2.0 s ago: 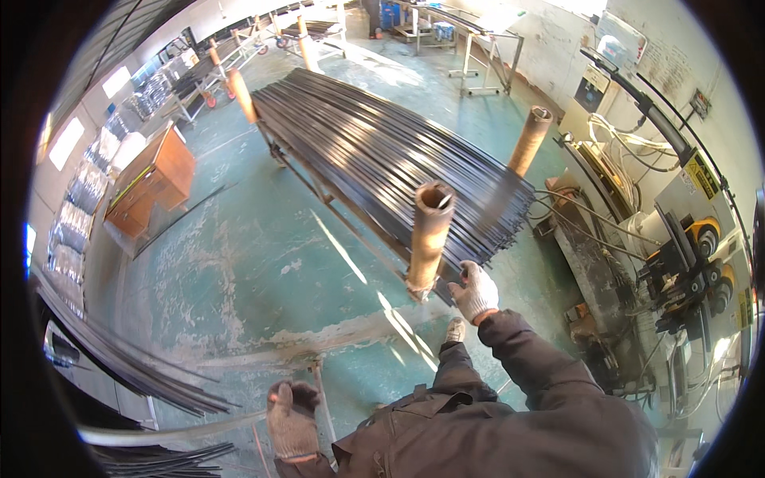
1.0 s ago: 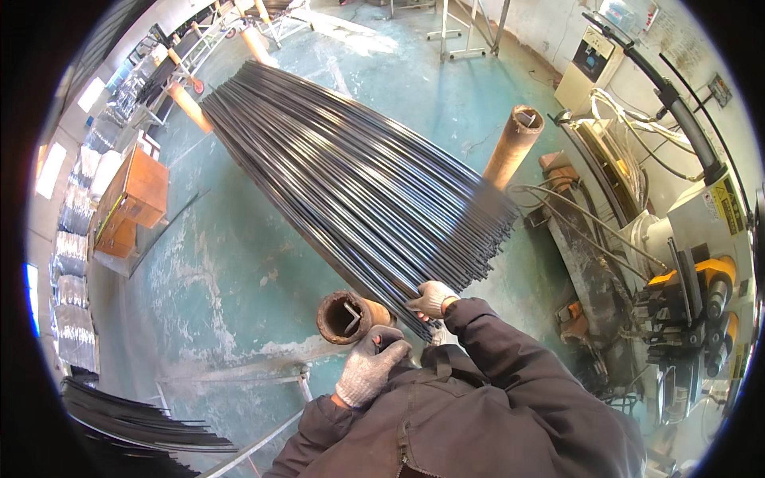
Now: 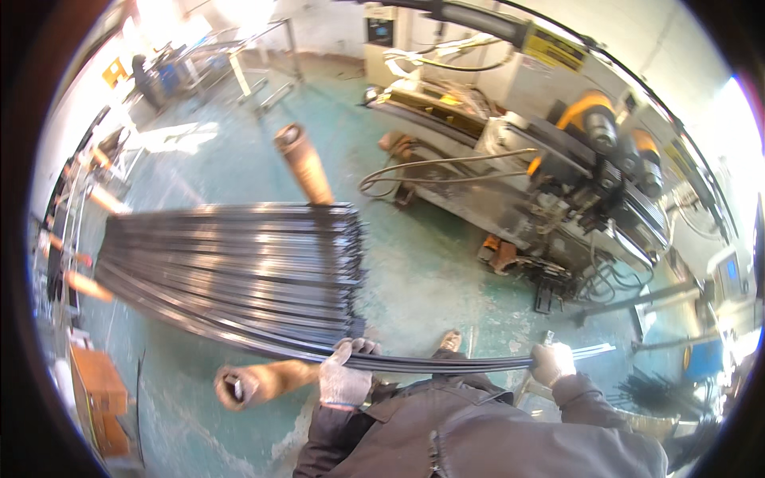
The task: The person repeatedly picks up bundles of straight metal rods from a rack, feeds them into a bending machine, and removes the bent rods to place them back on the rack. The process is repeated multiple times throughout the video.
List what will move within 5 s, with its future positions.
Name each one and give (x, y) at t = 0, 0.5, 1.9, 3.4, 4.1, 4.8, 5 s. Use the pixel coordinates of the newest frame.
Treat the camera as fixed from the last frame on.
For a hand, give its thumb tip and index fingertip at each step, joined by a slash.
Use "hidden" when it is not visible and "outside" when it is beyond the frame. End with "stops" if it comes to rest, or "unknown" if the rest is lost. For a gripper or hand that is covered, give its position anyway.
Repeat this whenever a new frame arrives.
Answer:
bundle of dark metal rods: (329, 355) (513, 253) (595, 180) (582, 152) (582, 182) (592, 246) (586, 248)
left hand: (344, 342)/(346, 342) (479, 192)/(472, 181) (454, 83)/(462, 87) (406, 69)/(416, 75) (331, 58)/(338, 63) (421, 137)/(422, 138) (455, 153)/(455, 152)
right hand: (536, 364)/(538, 361) (589, 298)/(586, 285) (611, 194)/(604, 193) (584, 245)/(578, 252) (534, 232)/(525, 242) (541, 274)/(543, 276) (543, 275)/(545, 276)

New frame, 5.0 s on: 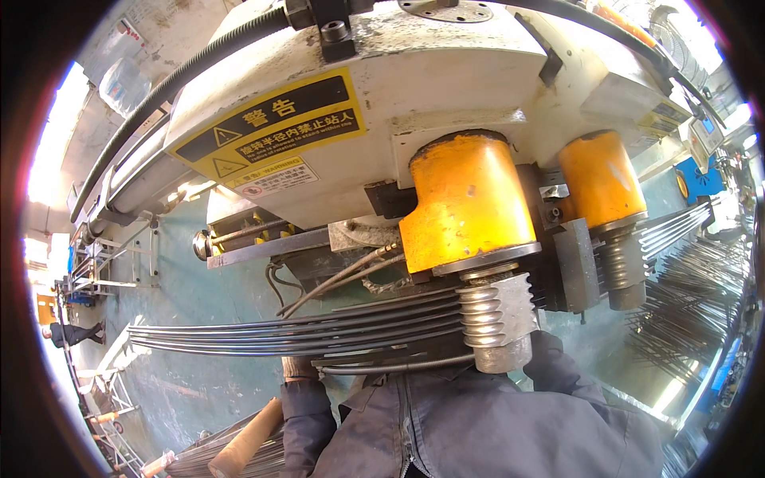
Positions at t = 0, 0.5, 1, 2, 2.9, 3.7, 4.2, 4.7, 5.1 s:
bundle of dark metal rods: (534, 289) (526, 276) (546, 282) (587, 322) (611, 366) (615, 353) (600, 348) (622, 368) (613, 340)
left hand: (311, 330)/(310, 325) (273, 319)/(287, 305) (222, 327)/(229, 305) (91, 257)/(94, 185) unknown
right hand: (498, 317)/(500, 310) (517, 309)/(511, 307) (570, 278)/(557, 265) (558, 245)/(553, 227) (533, 251)/(549, 221) (543, 239)/(544, 220) (533, 236)/(536, 221) (544, 241)/(545, 229) (537, 246)/(541, 228)

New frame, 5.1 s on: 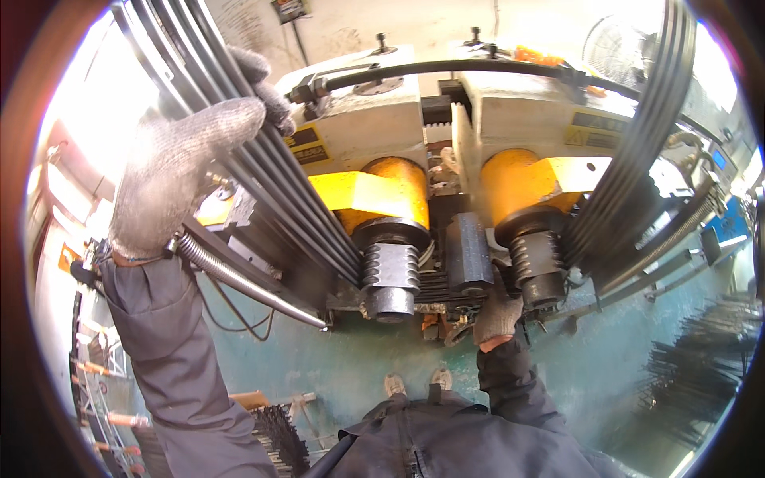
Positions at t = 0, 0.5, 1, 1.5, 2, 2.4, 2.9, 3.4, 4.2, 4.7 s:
bundle of dark metal rods: (445, 288) (450, 343) outside outside hidden hidden hidden hidden hidden hidden
left hand: (245, 121)/(253, 80) (271, 121)/(294, 109) (203, 463)/(182, 443) unknown
right hand: (488, 276)/(494, 261) (492, 267)/(481, 264) (516, 313)/(509, 309) (341, 477)/(341, 465) unknown

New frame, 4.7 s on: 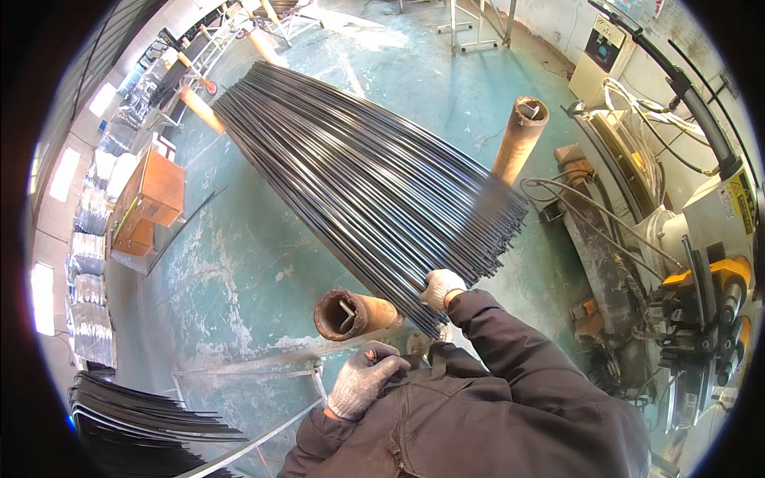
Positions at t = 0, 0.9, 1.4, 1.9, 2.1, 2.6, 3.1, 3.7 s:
bundle of dark metal rods: (329, 215) (344, 227) (409, 305) (585, 325) (646, 336) (688, 320) (709, 321) (701, 330)
left hand: (397, 361)/(399, 362) (420, 318)/(422, 319) (430, 302)/(434, 305) (632, 251)/(631, 252) (681, 276)/(677, 274) (643, 137)/(643, 145) (665, 171)/(668, 179) (661, 154)/(665, 165)
right hand: (419, 295)/(430, 289) (490, 356)/(508, 361) (547, 433)/(552, 431) (622, 445)/(627, 449) (634, 417)/(639, 407) (687, 397)/(685, 390) (710, 351)/(709, 348) (706, 350)/(701, 344)

